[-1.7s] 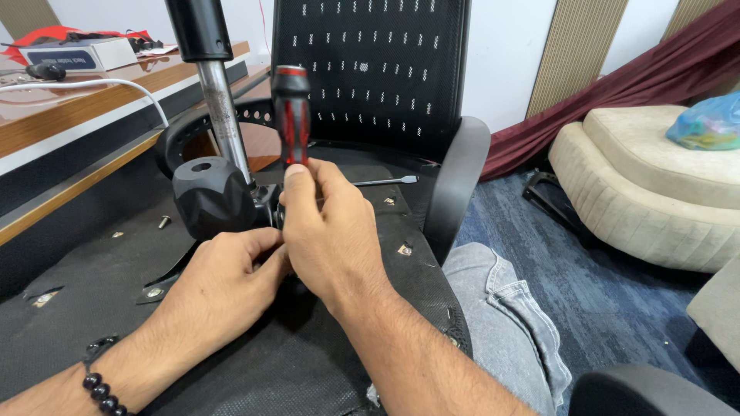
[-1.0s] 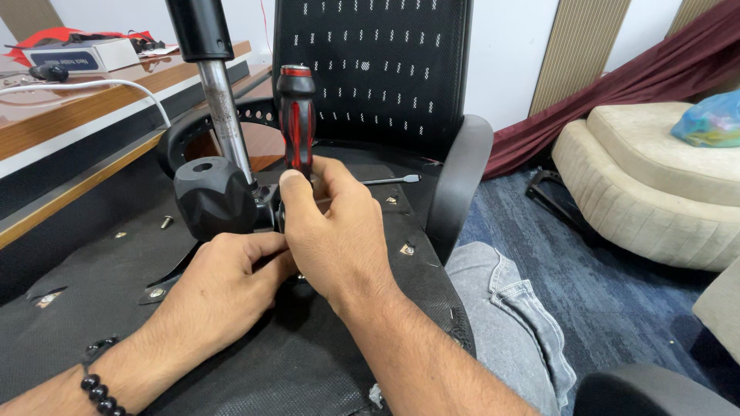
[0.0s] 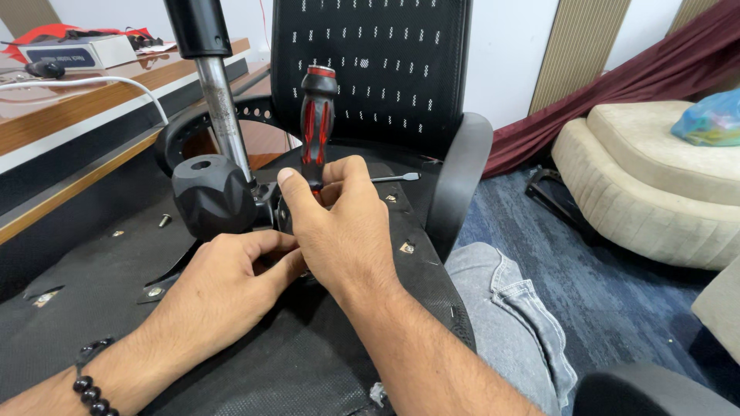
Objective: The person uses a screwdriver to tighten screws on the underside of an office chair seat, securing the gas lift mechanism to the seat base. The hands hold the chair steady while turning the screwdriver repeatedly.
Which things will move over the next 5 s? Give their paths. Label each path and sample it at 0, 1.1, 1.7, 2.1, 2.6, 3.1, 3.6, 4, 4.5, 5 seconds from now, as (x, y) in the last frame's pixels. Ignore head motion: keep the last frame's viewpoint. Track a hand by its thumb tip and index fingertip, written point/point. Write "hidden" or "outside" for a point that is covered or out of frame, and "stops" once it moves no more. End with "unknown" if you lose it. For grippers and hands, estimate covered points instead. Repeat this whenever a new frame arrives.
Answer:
red and black screwdriver: (314, 155) (285, 153) (288, 152) (294, 145) (278, 150) (301, 153) (293, 151) (300, 156) (334, 159) (287, 156)
right hand: (287, 175)/(316, 184) (270, 181)/(302, 177) (271, 177)/(305, 173) (290, 166)/(297, 171) (274, 174)/(289, 179) (279, 177)/(304, 158) (275, 176)/(295, 173) (278, 179)/(312, 180) (293, 171)/(336, 204) (259, 194)/(298, 199)

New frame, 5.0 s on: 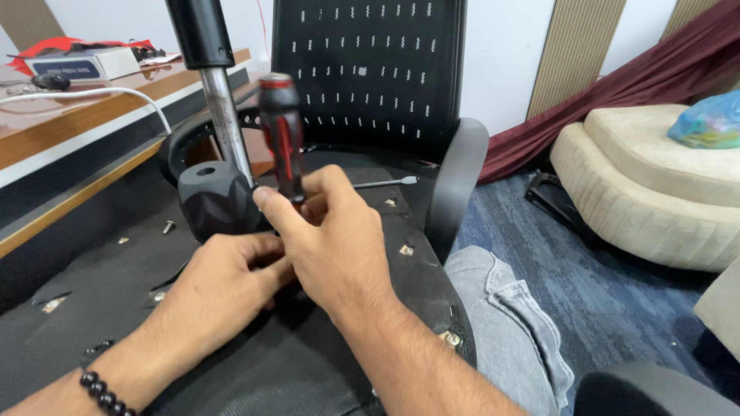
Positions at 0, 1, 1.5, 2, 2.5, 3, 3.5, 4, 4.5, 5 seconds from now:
red and black screwdriver: (287, 161) (316, 158) (307, 160) (288, 156) (308, 164) (286, 159) (294, 155) (278, 157) (271, 161) (260, 157)
left hand: (297, 263)/(299, 270) (288, 275)/(290, 274) (291, 276)/(290, 276) (302, 274)/(295, 272) (297, 266)/(296, 258) (294, 261)/(299, 270) (297, 268)/(296, 265) (286, 282)/(281, 291) (289, 280)/(284, 294) (285, 271)/(287, 280)
right hand: (260, 197)/(298, 202) (303, 181)/(326, 176) (285, 184)/(309, 177) (270, 182)/(292, 171) (278, 186)/(318, 197) (268, 191)/(280, 190) (267, 180)/(300, 192) (260, 180)/(297, 192) (255, 187)/(290, 201) (256, 186)/(298, 178)

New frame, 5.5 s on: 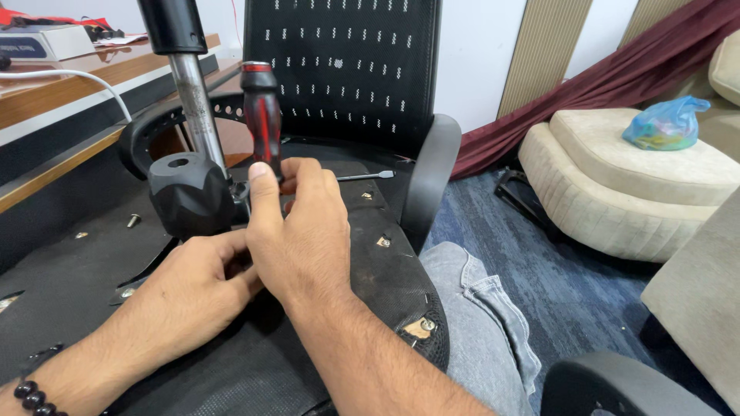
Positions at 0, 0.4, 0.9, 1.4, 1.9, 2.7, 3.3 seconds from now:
red and black screwdriver: (266, 147) (244, 149) (260, 146) (248, 146) (277, 149) (276, 150) (238, 145)
left hand: (269, 267)/(272, 270) (266, 265)/(267, 271) (270, 266)/(270, 273) (266, 271)/(264, 272) (268, 260)/(272, 277) (273, 266)/(274, 272) (280, 261)/(263, 256)
right hand: (257, 171)/(280, 174) (239, 176)/(270, 174) (246, 175)/(276, 173) (244, 176)/(259, 179) (268, 166)/(278, 174) (261, 172)/(284, 175) (251, 176)/(254, 177)

